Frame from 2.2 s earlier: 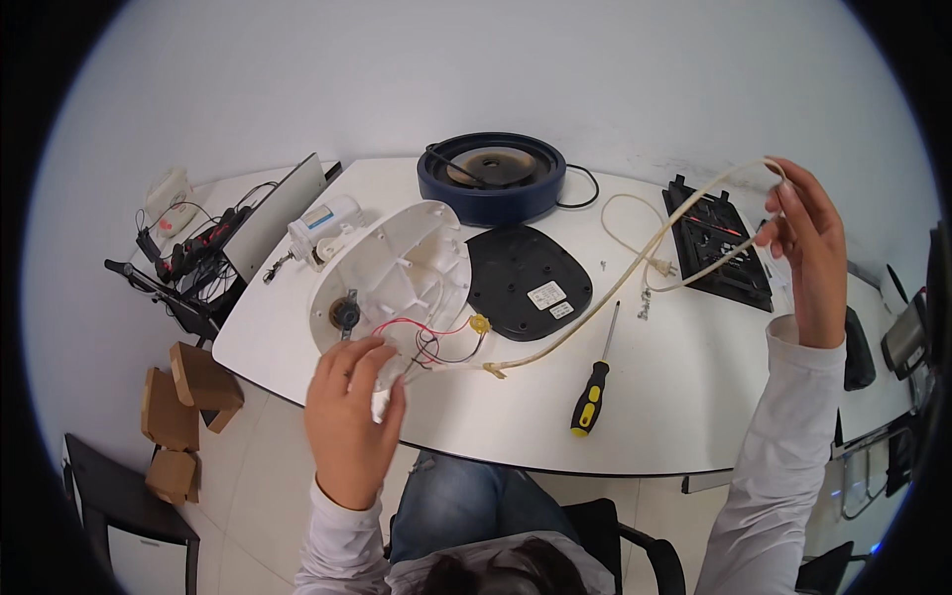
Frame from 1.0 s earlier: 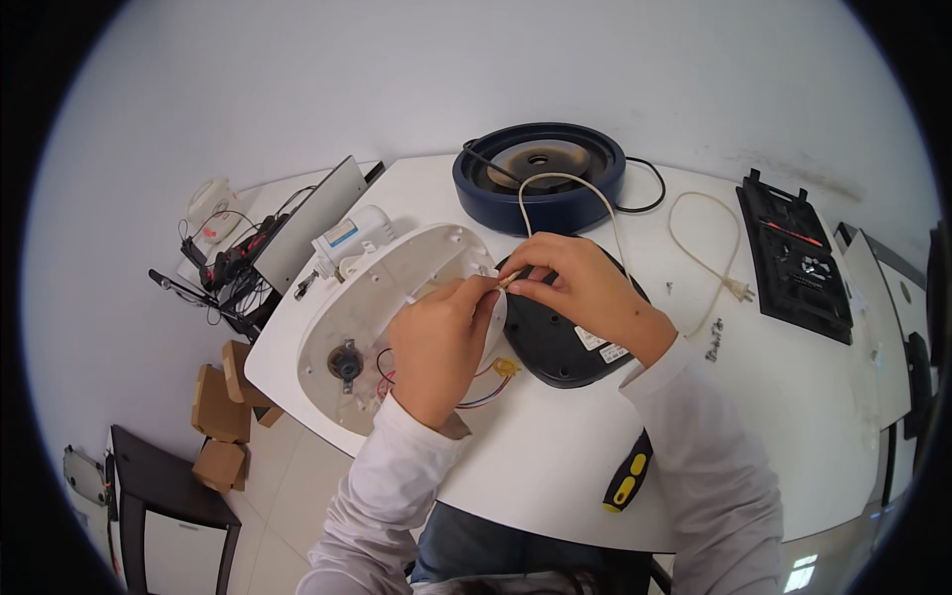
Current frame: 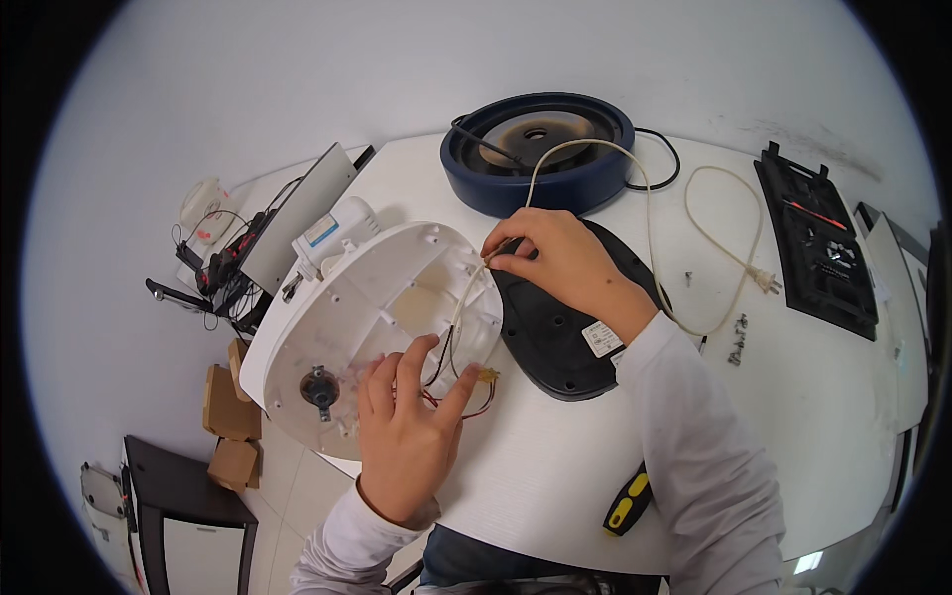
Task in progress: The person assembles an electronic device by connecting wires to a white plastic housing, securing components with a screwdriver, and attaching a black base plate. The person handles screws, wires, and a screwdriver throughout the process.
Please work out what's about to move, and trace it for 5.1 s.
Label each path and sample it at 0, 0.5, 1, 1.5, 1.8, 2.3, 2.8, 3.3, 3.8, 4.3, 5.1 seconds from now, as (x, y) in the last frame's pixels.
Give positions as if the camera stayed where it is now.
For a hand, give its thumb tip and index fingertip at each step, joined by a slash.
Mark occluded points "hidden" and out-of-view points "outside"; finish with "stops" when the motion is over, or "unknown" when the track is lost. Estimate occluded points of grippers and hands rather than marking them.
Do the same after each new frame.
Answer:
red and black wire bundle with yellow circuit board: (458, 399) (454, 401) (434, 375) (428, 362) (429, 362) (417, 370) (423, 371) (422, 391) stops
left hand: (438, 411)/(464, 377) (445, 415)/(451, 388) (416, 377)/(417, 363) (402, 360)/(403, 350) (404, 361)/(402, 348) (412, 387)/(406, 350) (423, 395)/(439, 363) (478, 481)/(493, 445) outside outside outside
right hand: (495, 266)/(494, 256) (506, 259)/(501, 244) (498, 265)/(495, 250) (503, 325)/(487, 303) (483, 338)/(479, 322) (446, 321)/(441, 308) (460, 320)/(451, 304) (550, 311)/(537, 280) (798, 213)/(769, 165) (715, 263)/(709, 251) (721, 278)/(707, 267)

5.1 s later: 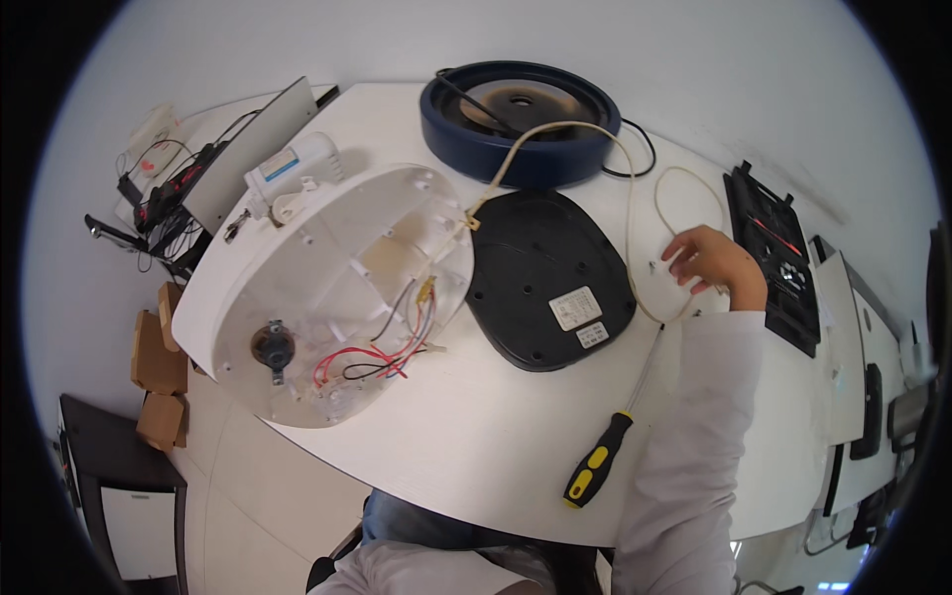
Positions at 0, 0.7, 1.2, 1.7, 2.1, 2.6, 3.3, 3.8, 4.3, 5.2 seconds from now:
left hand: outside outside outside (459, 531)/(453, 540) (437, 472)/(438, 471) (434, 463)/(428, 468) (431, 465)/(428, 466) (436, 463)/(431, 468) (437, 463)/(432, 470) (415, 464)/(413, 470)
right hand: (681, 273)/(668, 261) (819, 270)/(811, 249) (775, 273)/(769, 252) (715, 320)/(707, 303) (706, 319)/(701, 307) (704, 319)/(705, 311) (720, 310)/(712, 301) (721, 325)/(713, 310) (710, 321)/(705, 308) (703, 320)/(702, 309)

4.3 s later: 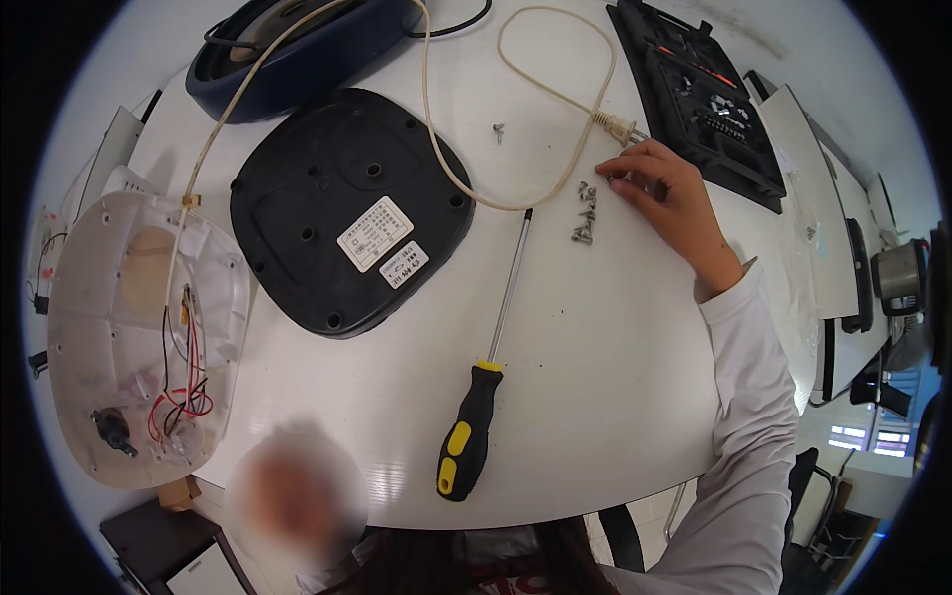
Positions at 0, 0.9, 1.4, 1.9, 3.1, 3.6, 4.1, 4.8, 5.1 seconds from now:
small silver screw: hidden (600, 177) (597, 161) (597, 161) (597, 161) (602, 157) (611, 154) stops
small silver screw: hidden hidden hidden hidden hidden hidden (575, 236) (649, 150) (626, 162)
right hand: (620, 186)/(607, 170) (608, 186)/(601, 173) (607, 186)/(607, 175) (621, 171)/(619, 157) (616, 178)/(601, 149) (614, 166)/(607, 155) (578, 239)/(584, 228) (657, 154)/(656, 141) (639, 169)/(635, 154)

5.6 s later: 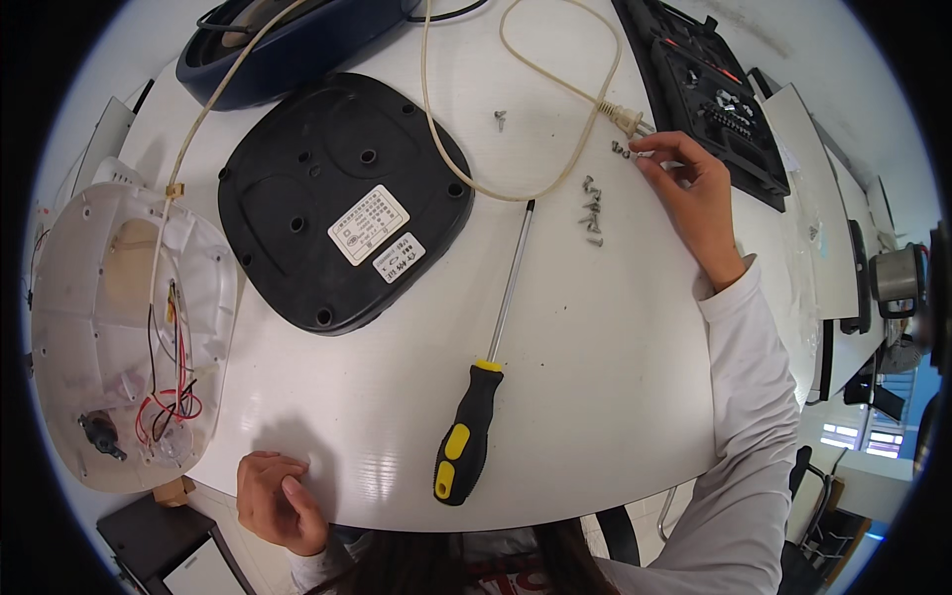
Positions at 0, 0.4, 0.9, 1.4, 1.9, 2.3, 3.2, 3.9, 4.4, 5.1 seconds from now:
right hand: (643, 161)/(640, 147) (641, 164)/(638, 146) (650, 156)/(646, 140) (648, 160)/(635, 142) (648, 157)/(641, 138) (633, 158)/(632, 145) (643, 176)/(645, 165) (634, 228)/(634, 213) (614, 232)/(611, 209) (637, 214)/(642, 203)

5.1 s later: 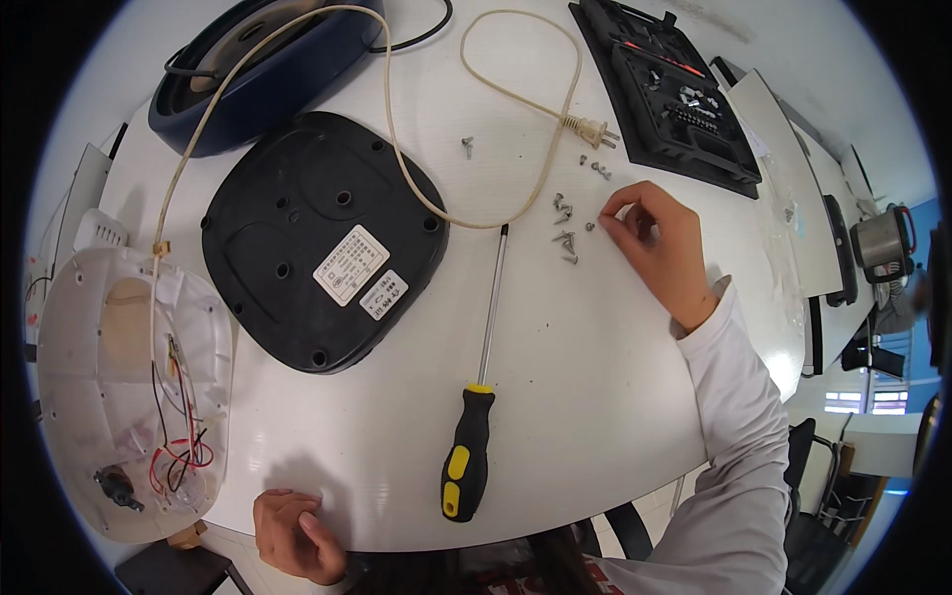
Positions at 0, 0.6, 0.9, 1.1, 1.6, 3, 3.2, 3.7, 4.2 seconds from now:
small silver screw: (591, 226) (612, 198) (616, 179) stops
small silver screw: hidden hidden hidden hidden hidden (495, 167) (474, 170) stops
right hand: (609, 222)/(613, 212) (621, 206)/(623, 196) (628, 187)/(630, 178) (624, 184)/(625, 173) (638, 171)/(646, 149) (511, 169)/(502, 152) (589, 102)/(578, 77) (603, 275)/(605, 259) (584, 266)/(588, 254)

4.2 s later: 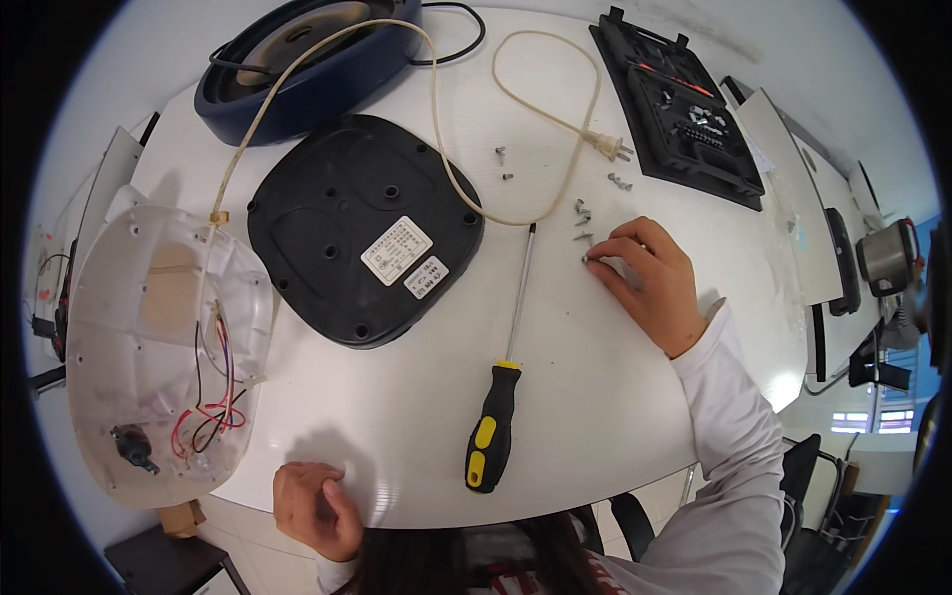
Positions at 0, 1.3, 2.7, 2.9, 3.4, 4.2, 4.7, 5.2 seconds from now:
left hand: (328, 479)/(332, 476) (334, 476)/(337, 475) (337, 476)/(341, 476) (339, 478)/(343, 478) (343, 482)/(344, 479) (350, 483)/(347, 479) (353, 481)/(349, 480) (365, 474)/(359, 479)
right hand: (601, 265)/(604, 254) (622, 237)/(620, 221) (625, 237)/(622, 223) (609, 206)/(604, 189) (513, 159)/(522, 152) (670, 224)/(670, 204) (617, 246)/(609, 229) (530, 148)/(538, 135)

